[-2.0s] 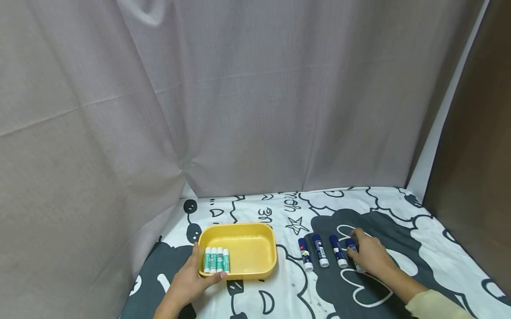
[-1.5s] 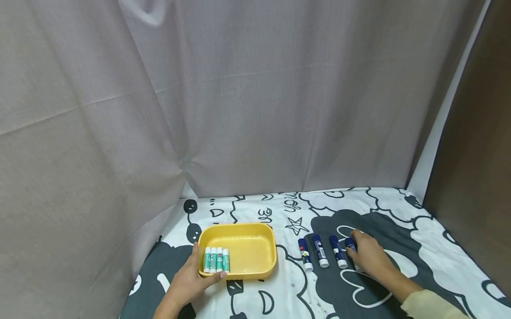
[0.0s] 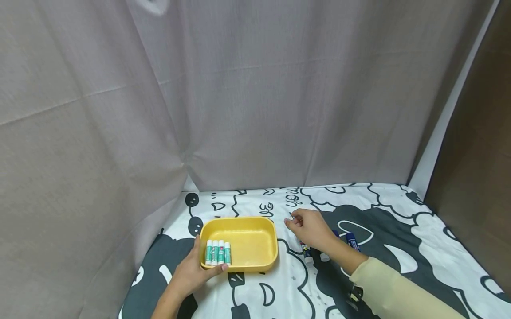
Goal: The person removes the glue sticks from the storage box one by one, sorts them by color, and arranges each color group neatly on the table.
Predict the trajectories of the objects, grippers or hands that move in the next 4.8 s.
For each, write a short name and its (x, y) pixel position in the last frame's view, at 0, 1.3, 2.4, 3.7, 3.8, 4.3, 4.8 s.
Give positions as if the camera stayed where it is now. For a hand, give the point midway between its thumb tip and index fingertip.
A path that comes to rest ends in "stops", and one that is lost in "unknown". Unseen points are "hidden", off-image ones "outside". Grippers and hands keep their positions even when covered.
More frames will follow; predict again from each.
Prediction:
green and white glue stick: (228, 253) (228, 253) (224, 250) (257, 247) (262, 248) (284, 260) (306, 283)
right hand: (296, 218) (249, 242) (232, 250) (263, 240) (268, 241) (289, 251) (307, 274)

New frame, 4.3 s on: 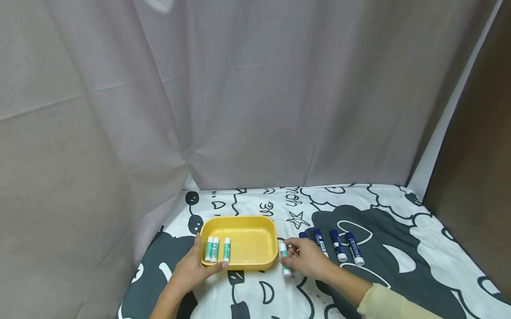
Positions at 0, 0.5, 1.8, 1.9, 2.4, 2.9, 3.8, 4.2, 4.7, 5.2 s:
green and white glue stick: (284, 259) (305, 282) (313, 290) stops
green and white glue stick: (227, 250) (227, 250) (227, 250) (227, 250) (227, 250) (227, 250) (218, 249) (216, 247) (227, 246) (249, 244)
right hand: (289, 250) (307, 273) (296, 252) (291, 248) (265, 238) (250, 240) (230, 246) (225, 248) (235, 246) (256, 240)

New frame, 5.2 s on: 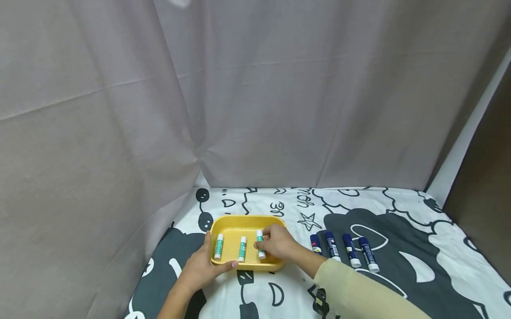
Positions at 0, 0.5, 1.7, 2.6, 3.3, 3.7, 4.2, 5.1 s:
green and white glue stick: (260, 245) (293, 251) (344, 291) (347, 295) stops
green and white glue stick: (242, 249) (242, 249) (242, 249) (242, 249) (242, 249) (242, 249) (275, 258) (284, 252)
right hand: (266, 241) (297, 247) (345, 284) (345, 273) (309, 237) (287, 232) (278, 238) (277, 243)

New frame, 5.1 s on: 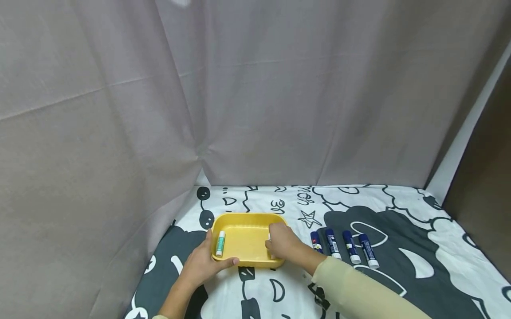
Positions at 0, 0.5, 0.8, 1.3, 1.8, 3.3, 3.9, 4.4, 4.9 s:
green and white glue stick: (284, 247) (288, 244) (304, 250) (328, 263) (345, 277) (365, 293) stops
right hand: (278, 240) (292, 231) (306, 236) (328, 249) (344, 260) (363, 276) (342, 242) (309, 227) (283, 228)

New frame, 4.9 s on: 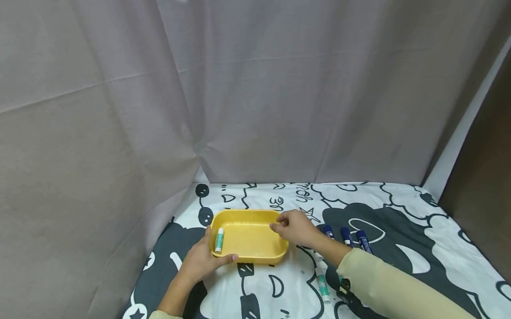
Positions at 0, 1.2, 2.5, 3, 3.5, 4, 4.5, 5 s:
green and white glue stick: (220, 240) (220, 240) (225, 232) (254, 225) (296, 234) (330, 246) (357, 265) hidden
right hand: (282, 224) (241, 240) (233, 235) (262, 228) (304, 234) (338, 247) (365, 267) unknown

